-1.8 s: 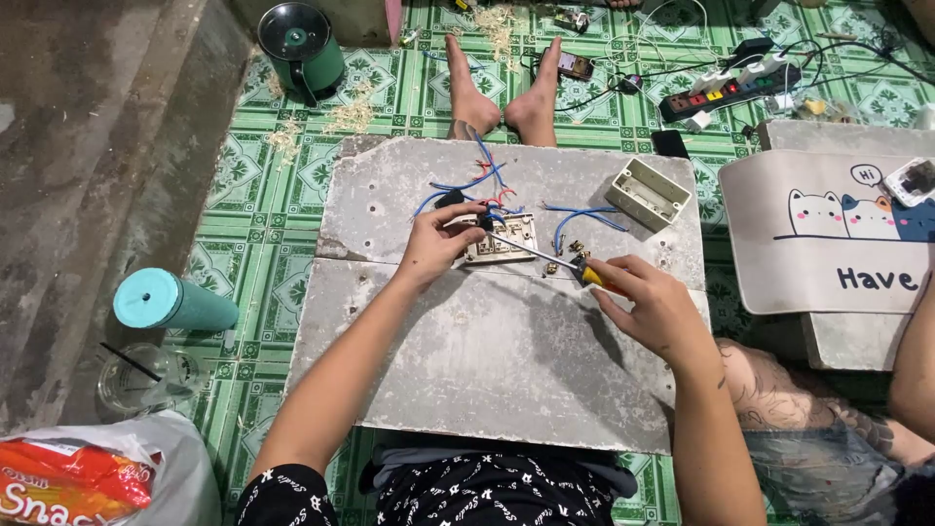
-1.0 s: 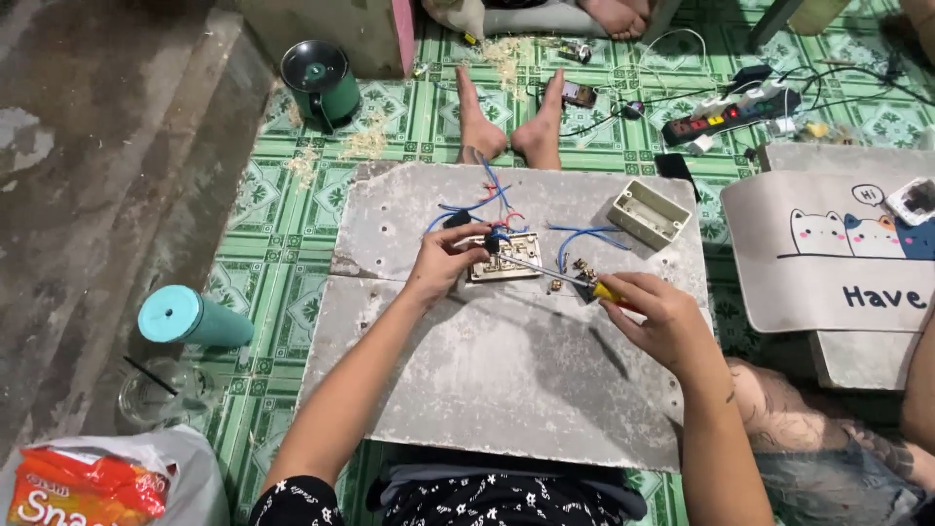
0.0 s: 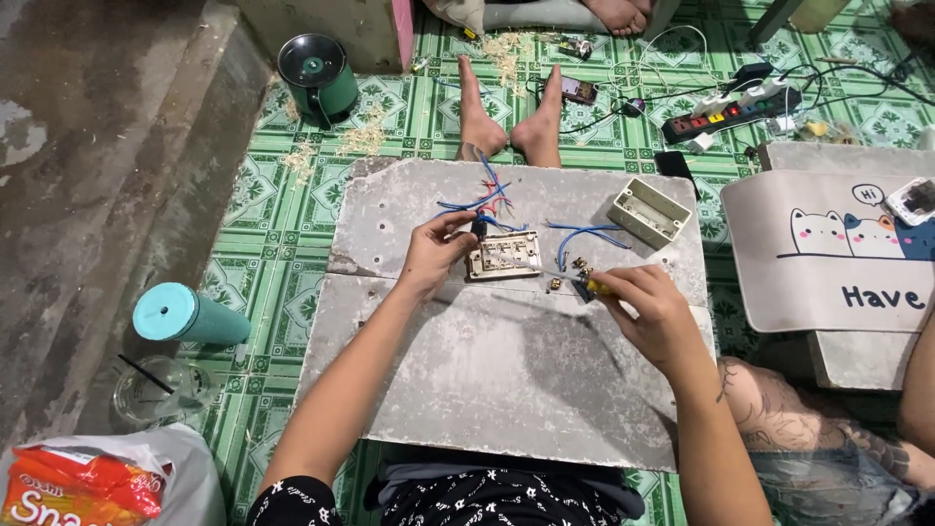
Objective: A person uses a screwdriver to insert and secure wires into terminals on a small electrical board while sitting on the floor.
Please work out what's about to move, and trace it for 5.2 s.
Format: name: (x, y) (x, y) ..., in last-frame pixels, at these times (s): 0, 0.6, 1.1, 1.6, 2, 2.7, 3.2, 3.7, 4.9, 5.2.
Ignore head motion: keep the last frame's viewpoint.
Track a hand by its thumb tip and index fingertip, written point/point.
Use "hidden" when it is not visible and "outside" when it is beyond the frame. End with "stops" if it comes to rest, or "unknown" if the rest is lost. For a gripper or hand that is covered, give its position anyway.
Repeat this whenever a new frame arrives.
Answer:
yellow and red screwdriver: (587, 283) (536, 336) stops
small black switch module: (479, 229) (497, 239) (533, 269) (541, 281) stops
short blue wire: (492, 221) (509, 230) (546, 265) (557, 273) (559, 278) (561, 274) (555, 269) stops
short red wire: (494, 209) (516, 218) (550, 251) (565, 256) (568, 261) (561, 257) (557, 249) stops
left hand: (478, 236)/(472, 213) (498, 249)/(495, 219) (537, 283)/(537, 246) (545, 294)/(546, 258) (546, 297)/(547, 262) (546, 298)/(543, 266) stops
right hand: (599, 291)/(589, 277) (563, 352)/(555, 335) (548, 304)/(543, 290) (550, 298)/(549, 291) (548, 300)/(548, 296) (548, 298)/(545, 295) (547, 298)/(548, 289) (547, 297)/(550, 290) stops

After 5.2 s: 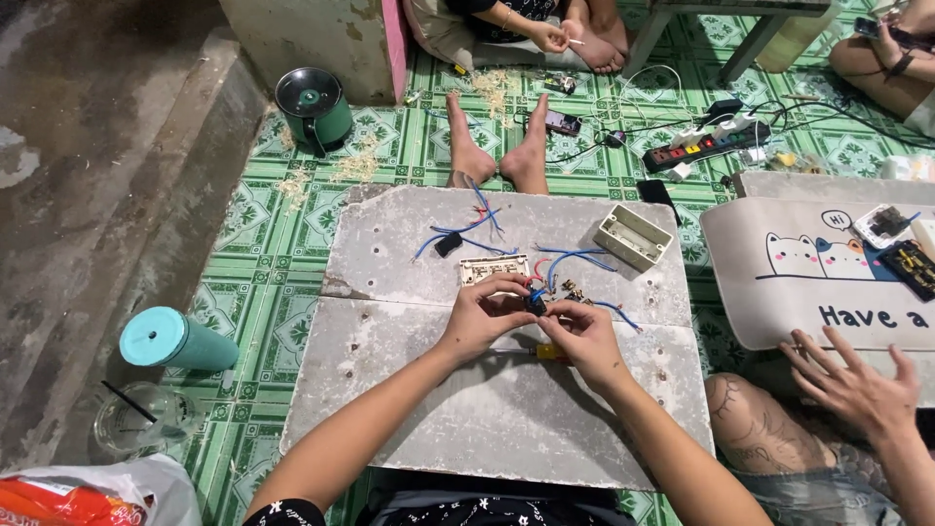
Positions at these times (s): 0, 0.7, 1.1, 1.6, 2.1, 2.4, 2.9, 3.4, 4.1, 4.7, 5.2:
short blue wire: (541, 292) (538, 292) (538, 293) (539, 293) (539, 293) (539, 292) (538, 293) (537, 289) (549, 304) (591, 276) (600, 270)
short red wire: (539, 269) (534, 267) (535, 267) (536, 268) (537, 268) (537, 267) (537, 268) (534, 268) (550, 286) (541, 285) (535, 267)
left hand: (538, 320)/(530, 292) (534, 314)/(527, 289) (536, 315)/(529, 290) (533, 313)/(527, 288) (533, 313)/(528, 287) (535, 315)/(528, 289) (534, 314)/(529, 288) (532, 310)/(527, 285) (538, 327)/(538, 303) (531, 321)/(533, 298) (526, 305)/(524, 279)
right hand: (539, 323)/(538, 319) (537, 317)/(538, 309) (545, 314)/(542, 310) (541, 318)/(539, 310) (539, 319)/(539, 307) (540, 316)/(539, 311) (540, 316)/(538, 310) (547, 320)/(544, 311) (547, 313)/(546, 305) (590, 281)/(591, 278) (549, 310)/(555, 295)

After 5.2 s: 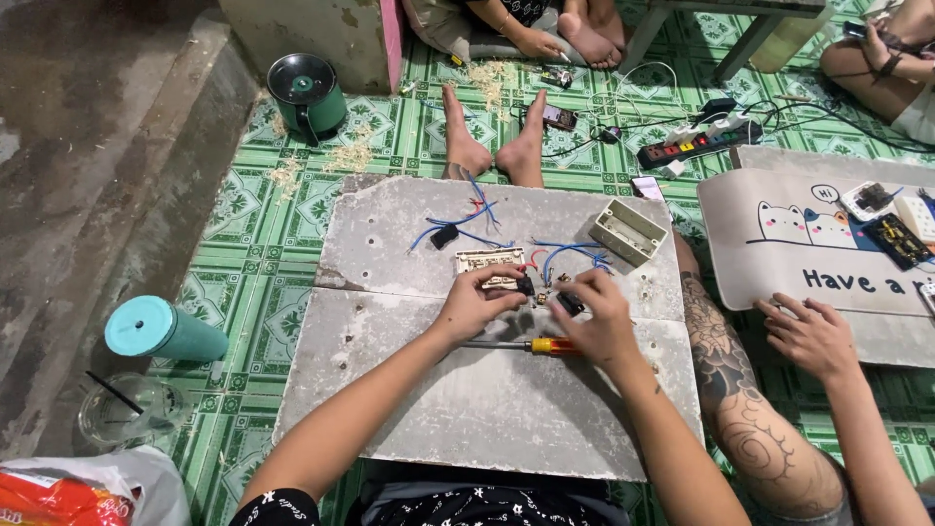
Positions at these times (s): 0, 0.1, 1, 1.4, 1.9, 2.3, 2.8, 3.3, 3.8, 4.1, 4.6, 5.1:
yellow and red screwdriver: (524, 346) (524, 346) (524, 346) (525, 345) (532, 343) (552, 317) (598, 277) (598, 302) (580, 304) (581, 301) stops
small black switch module: (524, 286) (526, 285) (512, 271) (503, 264) (498, 266) (484, 257) (466, 245) (471, 254) (479, 264) stops
short red wire: (533, 260) (533, 259) (525, 249) (523, 249) (520, 253) (505, 253) (492, 249) (498, 256) (507, 263) (508, 265) stops
left hand: (523, 297)/(521, 272) (525, 298)/(522, 272) (507, 273)/(508, 260) (493, 264)/(500, 255) (485, 260)/(496, 253) (467, 247)/(484, 239) (463, 261)/(466, 222) (472, 270)/(471, 232) (484, 279)/(479, 245) (487, 280)/(483, 246) (489, 280)/(493, 254) (489, 282)/(495, 253)
right hand: (546, 303)/(552, 288) (533, 311)/(536, 300) (538, 326)/(541, 315) (544, 360)/(541, 340) (554, 355)/(546, 337) (567, 327)/(566, 313) (608, 299)/(636, 295) (631, 325)/(666, 308) (607, 326)/(644, 316) (606, 322)/(644, 311) (613, 318)/(665, 305) (613, 318)/(663, 304)

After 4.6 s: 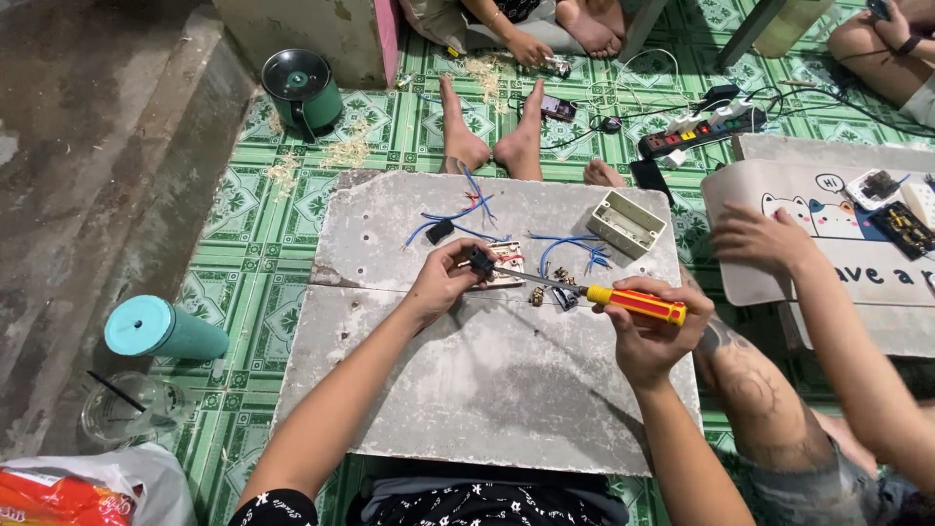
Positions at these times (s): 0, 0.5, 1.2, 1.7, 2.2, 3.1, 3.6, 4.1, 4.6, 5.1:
right hand: (608, 311)/(662, 296) (608, 311)/(659, 295) (607, 310)/(653, 294) (611, 311)/(664, 277) (631, 315)/(682, 267) (609, 316)/(650, 302) (613, 313)/(652, 301) (604, 320)/(644, 303) (614, 344)/(638, 317) (621, 332)/(671, 296)

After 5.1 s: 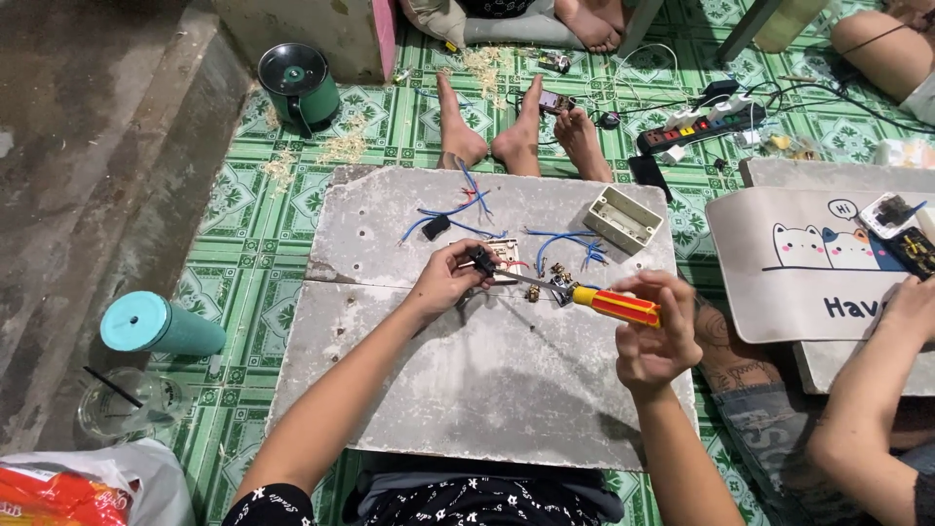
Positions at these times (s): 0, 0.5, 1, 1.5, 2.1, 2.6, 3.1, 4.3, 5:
yellow and red screwdriver: (568, 291) (575, 284) (573, 288) (574, 285) (573, 284) (571, 285) (575, 283) (578, 288) (609, 289)
right hand: (617, 326)/(668, 290) (636, 308)/(685, 274) (637, 309)/(673, 276) (632, 309)/(669, 272) (628, 301)/(680, 264) (624, 306)/(669, 273) (620, 299)/(659, 270) (591, 303)/(673, 268) (656, 283)/(716, 253)

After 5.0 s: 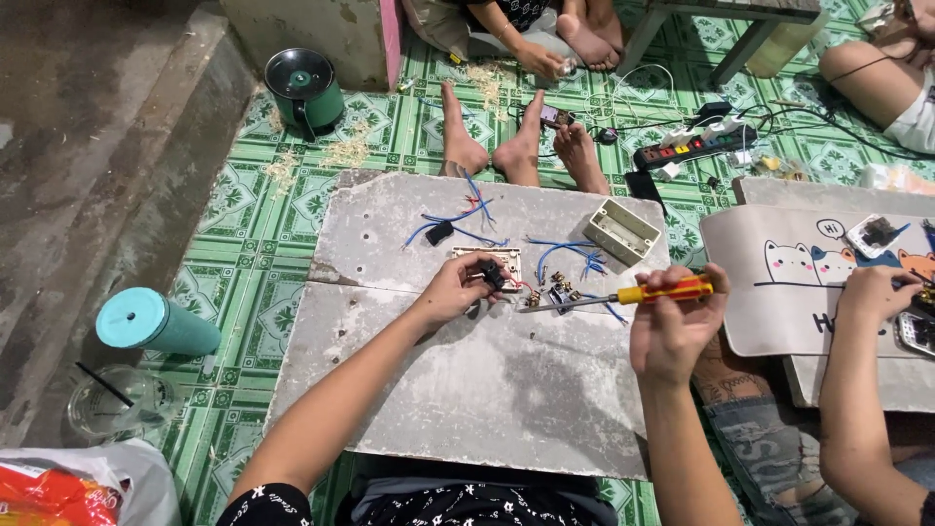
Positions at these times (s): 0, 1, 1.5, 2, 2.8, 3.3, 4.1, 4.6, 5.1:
yellow and red screwdriver: (611, 298) (562, 318) (608, 284) (560, 303) (613, 314) (608, 307) (607, 303) stops
small black switch module: (492, 275) (508, 294) (506, 291) (505, 290) stops
short red wire: (514, 285) (541, 302) (611, 280) (616, 289) stops
left hand: (491, 289)/(504, 263) (509, 310)/(522, 284) (506, 307)/(520, 281) (506, 309)/(518, 279) (507, 298)/(508, 283) (507, 296)/(504, 282) stops
right hand: (656, 293)/(715, 265) (552, 325)/(551, 316) (604, 288)/(619, 247) (560, 323)/(550, 282) (675, 336)/(699, 320) (670, 324)/(695, 309) (671, 313)/(701, 300) stops

